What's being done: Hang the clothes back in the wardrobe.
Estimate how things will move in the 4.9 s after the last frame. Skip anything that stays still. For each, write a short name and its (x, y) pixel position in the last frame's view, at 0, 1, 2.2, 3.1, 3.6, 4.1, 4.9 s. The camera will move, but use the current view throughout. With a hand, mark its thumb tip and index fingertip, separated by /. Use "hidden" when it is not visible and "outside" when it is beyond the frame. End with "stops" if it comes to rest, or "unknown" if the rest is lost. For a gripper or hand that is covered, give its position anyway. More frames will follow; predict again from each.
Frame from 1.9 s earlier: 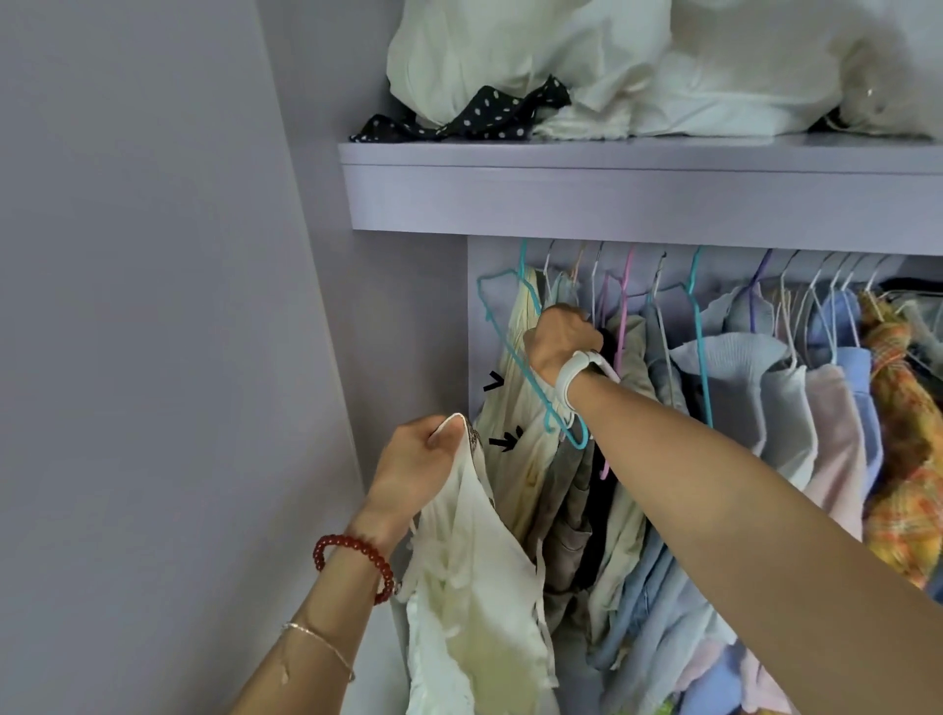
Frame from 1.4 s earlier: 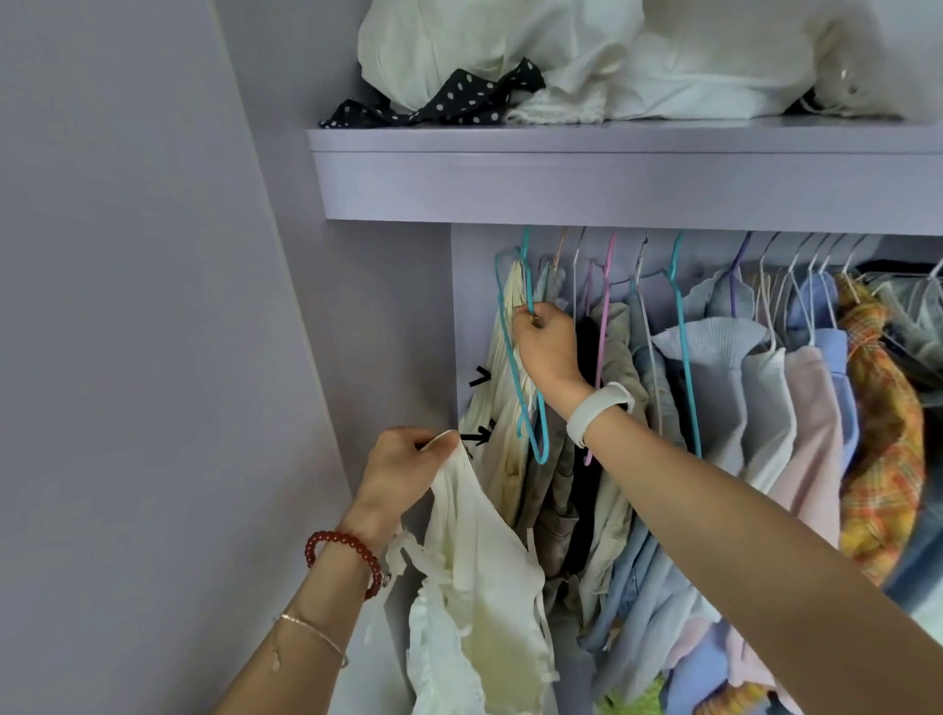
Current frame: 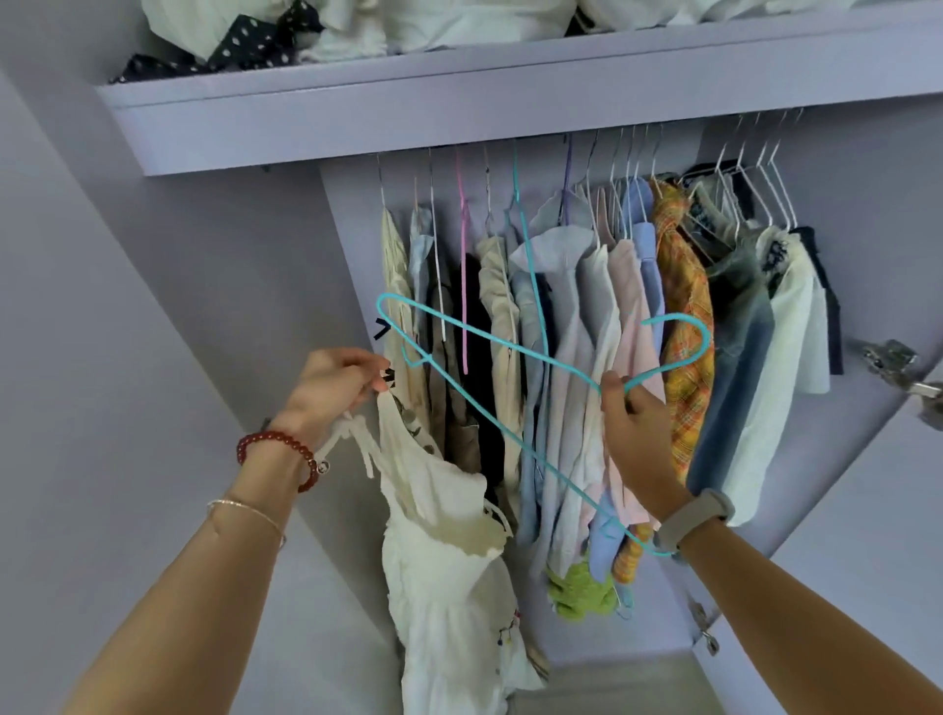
white strappy embroidered dress: (449, 582) (455, 607) (453, 612) (462, 631) (466, 621) (382, 626) (356, 499)
teal plastic hanger: (545, 405) (521, 410) (465, 363) (497, 394) (515, 385) (364, 364) (306, 251)
left hand: (371, 365)/(388, 364) (387, 371)/(392, 369) (468, 552)/(485, 555) (438, 545)/(433, 545) (402, 473)/(338, 461) (369, 414)/(398, 415) (288, 322)/(309, 315)
right hand: (605, 372)/(620, 419) (596, 394)/(616, 421) (535, 356)/(546, 384) (521, 333)/(532, 362) (480, 290)/(497, 336) (339, 286)/(338, 303) (411, 317)/(393, 277)

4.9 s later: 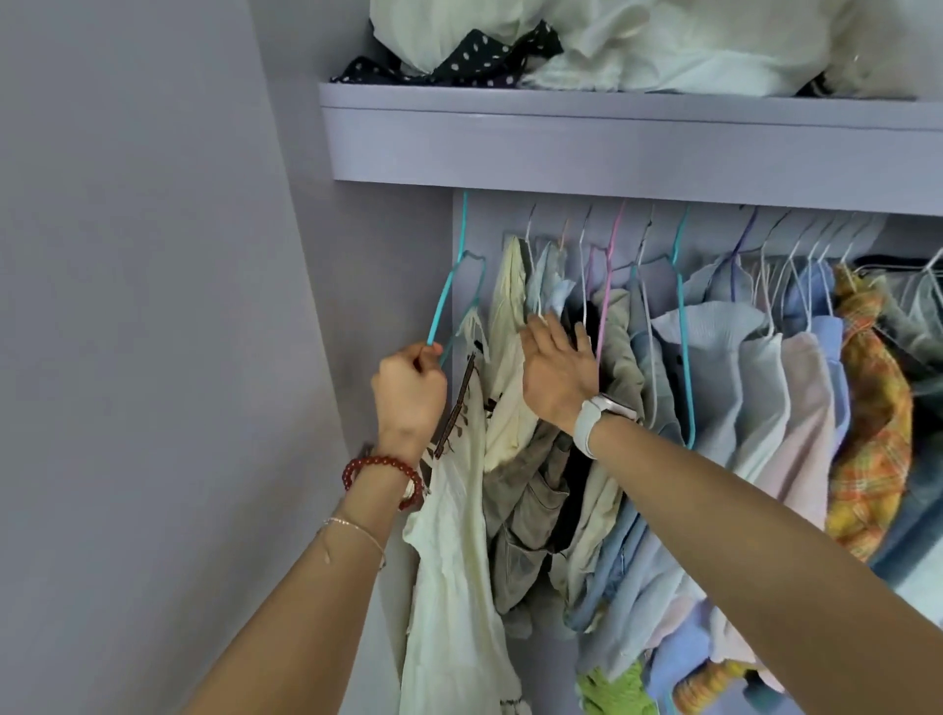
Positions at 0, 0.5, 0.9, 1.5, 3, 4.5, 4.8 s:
white strappy embroidered dress: (449, 568) (473, 543) (456, 558) (476, 590) hidden hidden hidden
teal plastic hanger: (454, 280) (485, 255) (509, 267) (524, 291) hidden hidden hidden
cream garment with black bows: (507, 369) (533, 390) (521, 403) (532, 410) hidden hidden hidden
left hand: (418, 351)/(439, 346) (450, 307)/(466, 301) (471, 309)/(479, 305) (507, 332)/(527, 342) unknown
right hand: (533, 366)/(522, 319) (572, 366)/(561, 310) (565, 366)/(559, 312) (570, 387)/(563, 341) unknown

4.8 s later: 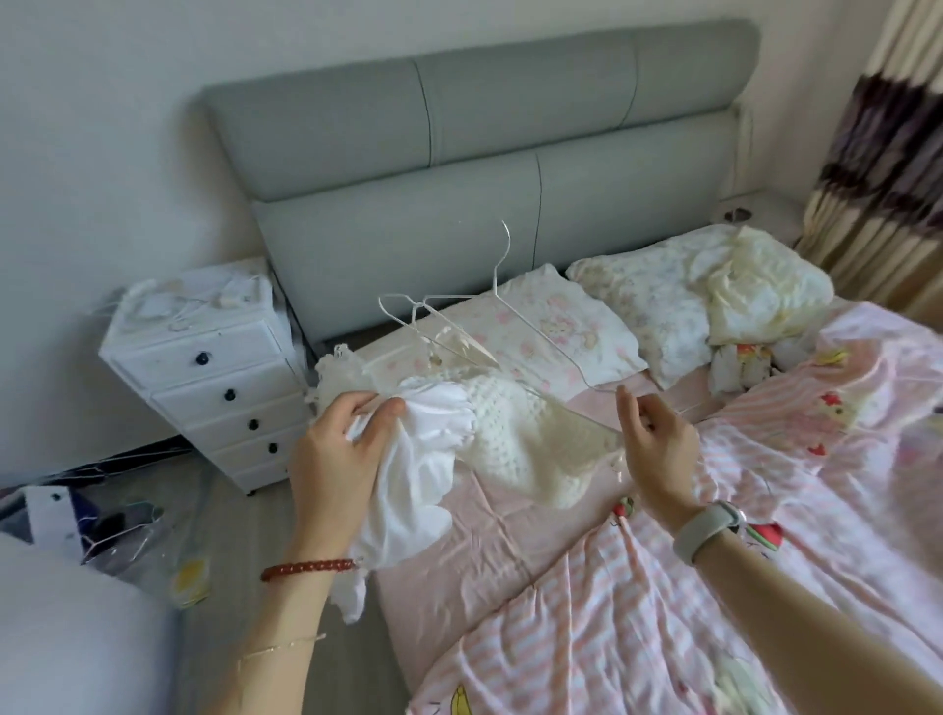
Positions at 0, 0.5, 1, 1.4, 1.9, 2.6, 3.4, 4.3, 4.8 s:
white dress with crochet top: (442, 450) outside hidden hidden hidden hidden hidden hidden hidden
white wire hanger: (494, 324) outside hidden hidden hidden hidden hidden hidden hidden
left hand: (393, 396)/(382, 397) outside unknown
right hand: (619, 387)/(634, 435) outside outside unknown

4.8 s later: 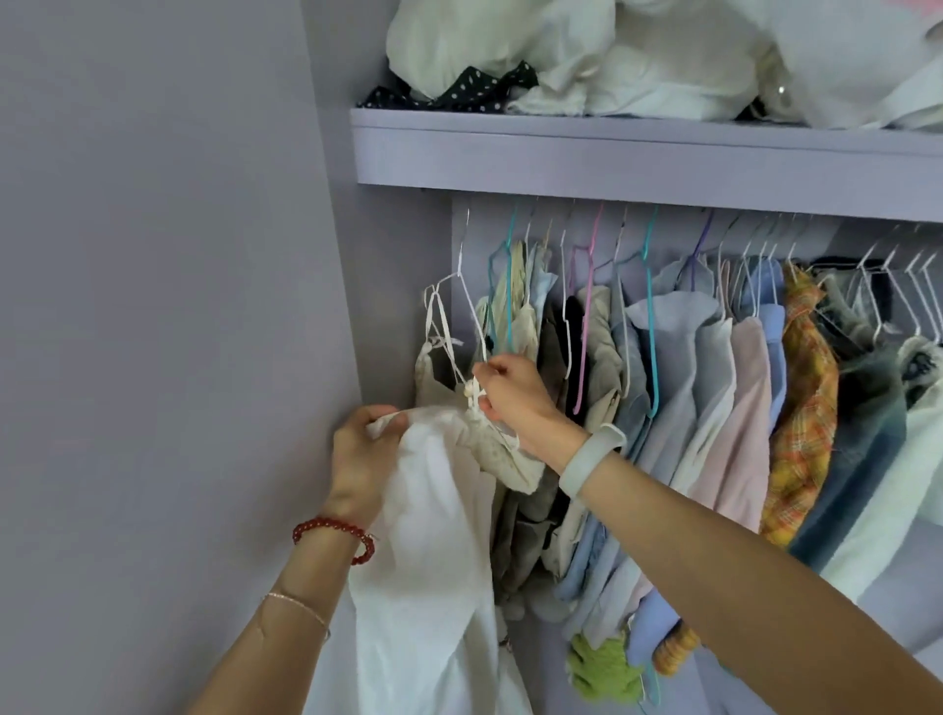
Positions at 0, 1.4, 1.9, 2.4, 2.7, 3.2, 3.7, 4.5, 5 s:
white strappy embroidered dress: (492, 492) (492, 492) (492, 492) (492, 492) (492, 492) (492, 492) (492, 492) (474, 428) (461, 430)
teal plastic hanger: (507, 280) (507, 280) (507, 280) (507, 280) (507, 280) (507, 280) (507, 280) (491, 293) (470, 292)
white dress with crochet top: (435, 531) (458, 392) (452, 414) (452, 421) (456, 426) (460, 425) (448, 444) (450, 432) (442, 440)
white wire hanger: (460, 302) (513, 265) (491, 260) (487, 252) (489, 258) (491, 263) (486, 256) (492, 266) (462, 262)
cream garment with black bows: (520, 310) (520, 310) (520, 310) (520, 310) (520, 310) (520, 310) (506, 388) (506, 384) (485, 404)
left hand: (401, 413)/(402, 414) (449, 312)/(451, 290) (457, 316)/(453, 322) (449, 345)/(444, 344) (439, 358)/(432, 358) (493, 291)/(500, 283) (457, 294)/(475, 280) (500, 298)/(505, 287) (472, 292)/(480, 282)
right hand: (477, 366)/(486, 382) (523, 330)/(518, 342) (493, 304)/(486, 319) (497, 290)/(490, 301) (506, 306)/(503, 315) (487, 324)/(485, 312) (494, 344)/(518, 313) (518, 348)/(535, 325) (489, 345)/(487, 336)

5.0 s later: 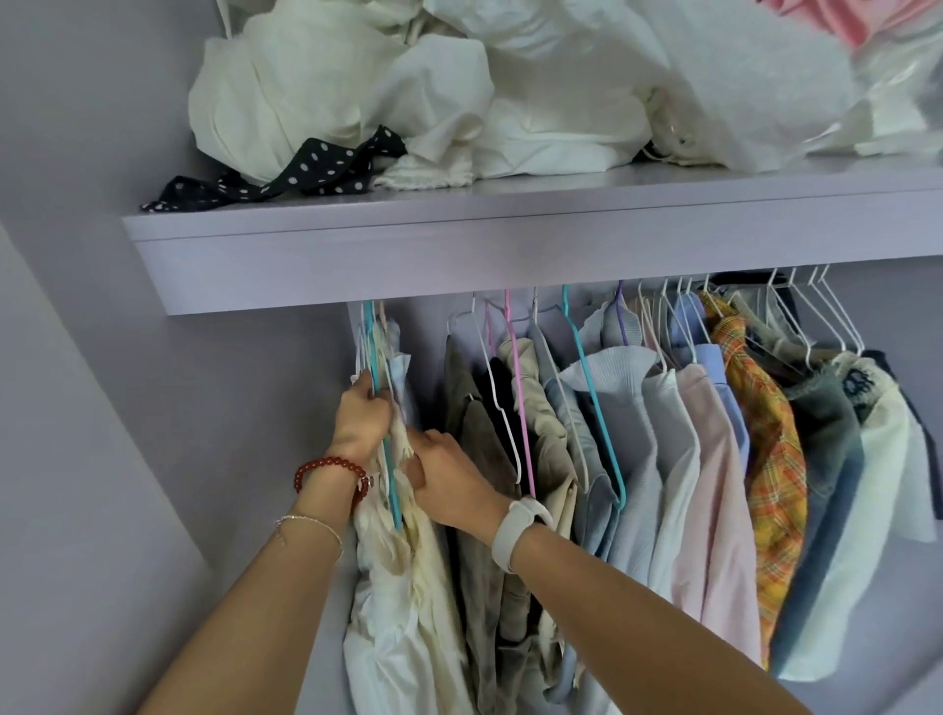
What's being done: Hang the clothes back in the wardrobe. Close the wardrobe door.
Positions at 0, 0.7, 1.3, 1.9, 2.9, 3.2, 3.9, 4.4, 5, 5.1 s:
white strappy embroidered dress: (401, 582) (484, 551) stops
teal plastic hanger: (377, 398) (416, 398) stops
white dress with crochet top: (376, 619) (399, 473) stops
white wire hanger: (361, 361) (386, 389) (386, 389) (386, 389) (386, 389) (386, 389) (386, 389) (386, 389) hidden hidden
cream garment with black bows: (424, 545) (522, 540) stops
bunch of hanging trousers: (523, 523) (556, 509) (552, 517) (540, 472) stops
bunch of hanging shirts: (707, 501) (707, 501) (707, 501) (715, 496) (752, 503) (755, 495) (762, 489) (733, 495) (807, 527) (807, 527)
left hand: (381, 394)/(388, 376) (511, 403)/(490, 363) (520, 394)/(512, 359) (667, 382)/(616, 361) (716, 379)/(669, 365) (754, 369)/(692, 323) (710, 345)/(686, 317) (668, 367)/(649, 329) outside outside
right hand: (414, 461)/(410, 447) (588, 434)/(598, 378) (596, 428)/(579, 384) (754, 396)/(758, 364) (773, 413)/(753, 384) (813, 384)/(820, 344) (765, 378)/(768, 337) (743, 400)/(733, 354) outside outside

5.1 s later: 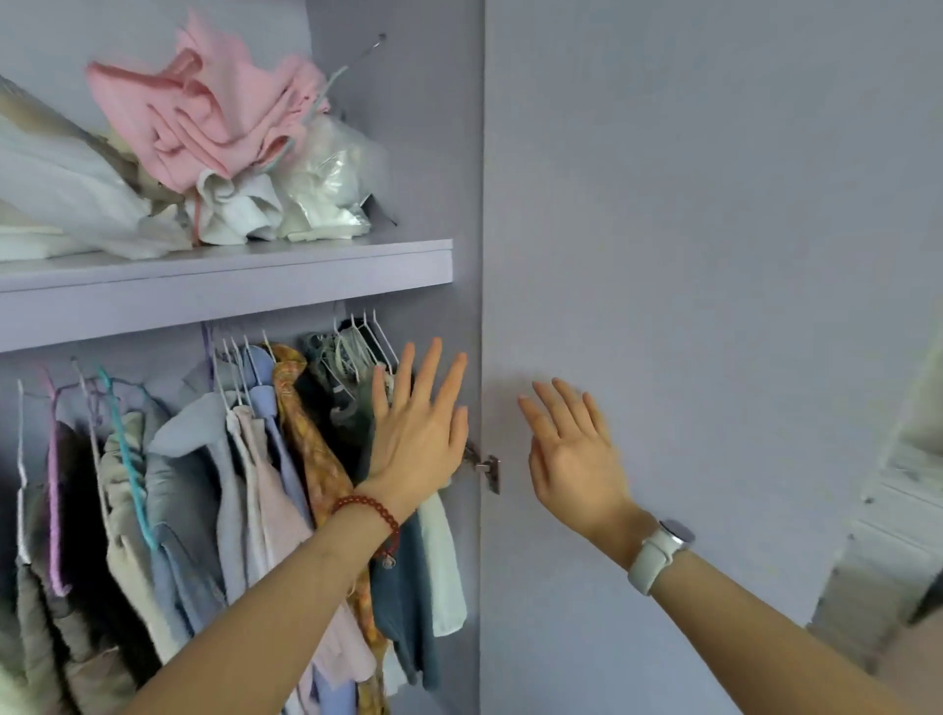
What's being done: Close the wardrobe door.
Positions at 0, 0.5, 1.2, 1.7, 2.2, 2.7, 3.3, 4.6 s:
wardrobe door with plain edge: (693, 354) (619, 299) (402, 309) (298, 227) hidden hidden hidden hidden
left hand: (461, 403)/(458, 349) (831, 331)/(870, 253) (243, 353)/(243, 229) (108, 334)/(68, 211) outside unknown
right hand: (543, 454)/(531, 406) (918, 375)/(889, 315) (346, 531)/(322, 428) (208, 449)/(175, 374) outside unknown

